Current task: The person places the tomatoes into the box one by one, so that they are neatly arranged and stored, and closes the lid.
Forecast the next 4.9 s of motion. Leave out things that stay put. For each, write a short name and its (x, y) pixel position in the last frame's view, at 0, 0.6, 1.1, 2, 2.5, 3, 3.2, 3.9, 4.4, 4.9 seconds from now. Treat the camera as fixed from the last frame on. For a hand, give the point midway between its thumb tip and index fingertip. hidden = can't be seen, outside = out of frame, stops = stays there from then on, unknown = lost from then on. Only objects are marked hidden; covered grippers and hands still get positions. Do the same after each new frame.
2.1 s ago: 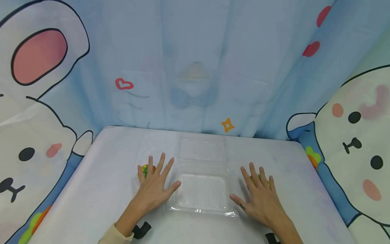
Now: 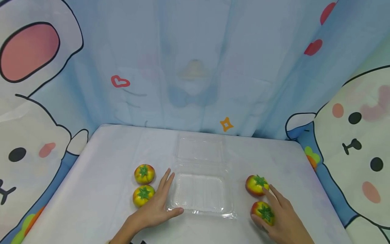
yellow-red tomato: (263, 213) (263, 213) (263, 214) (264, 213) (264, 211) (261, 207) (260, 205) (249, 200) (239, 196) (229, 195)
right hand: (265, 200) (266, 209) (266, 209) (268, 211) (267, 208) (265, 204) (264, 202) (254, 197) (244, 192) (235, 192)

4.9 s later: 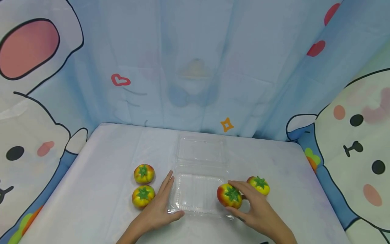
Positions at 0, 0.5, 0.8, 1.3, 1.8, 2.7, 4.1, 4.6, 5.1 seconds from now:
yellow-red tomato: (230, 197) (221, 196) (218, 197) (215, 199) stops
right hand: (235, 193) (227, 194) (224, 195) (221, 198) (221, 199) (231, 193) (265, 181) (264, 182) (262, 184)

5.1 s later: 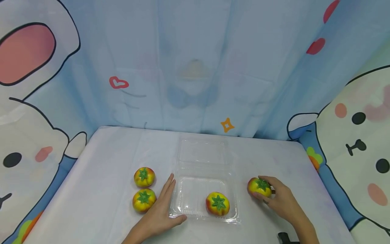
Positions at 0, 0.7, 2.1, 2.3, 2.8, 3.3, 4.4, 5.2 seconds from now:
yellow-red tomato: (259, 188) (258, 187) (244, 182) (240, 181) (228, 180) (222, 179) (219, 183) (219, 183)
right hand: (264, 185) (264, 183) (251, 178) (247, 178) (234, 178) (229, 177) (225, 181) (227, 178)

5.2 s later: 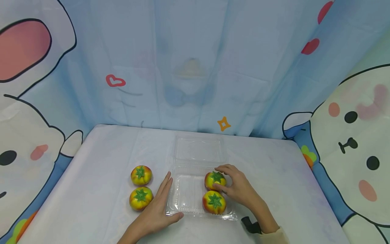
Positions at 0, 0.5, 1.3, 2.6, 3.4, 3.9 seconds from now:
right hand: (223, 176) (232, 174) (234, 192) (232, 192) (230, 195) (229, 195)

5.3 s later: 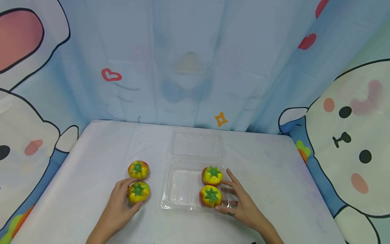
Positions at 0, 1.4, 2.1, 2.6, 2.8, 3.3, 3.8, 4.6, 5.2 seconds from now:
yellow-red tomato: (139, 192) (141, 189) (155, 186) (171, 187) (176, 190) (183, 192) (185, 193) stops
left hand: (154, 188) (156, 186) (168, 183) (184, 186) (188, 187) (196, 190) (197, 192) stops

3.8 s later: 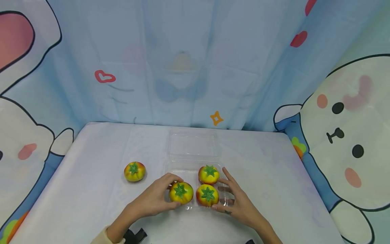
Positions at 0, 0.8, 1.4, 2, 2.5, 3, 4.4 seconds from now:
left hand: (194, 191) (195, 190) (197, 192) (196, 188) (181, 173) (153, 165) (146, 168)

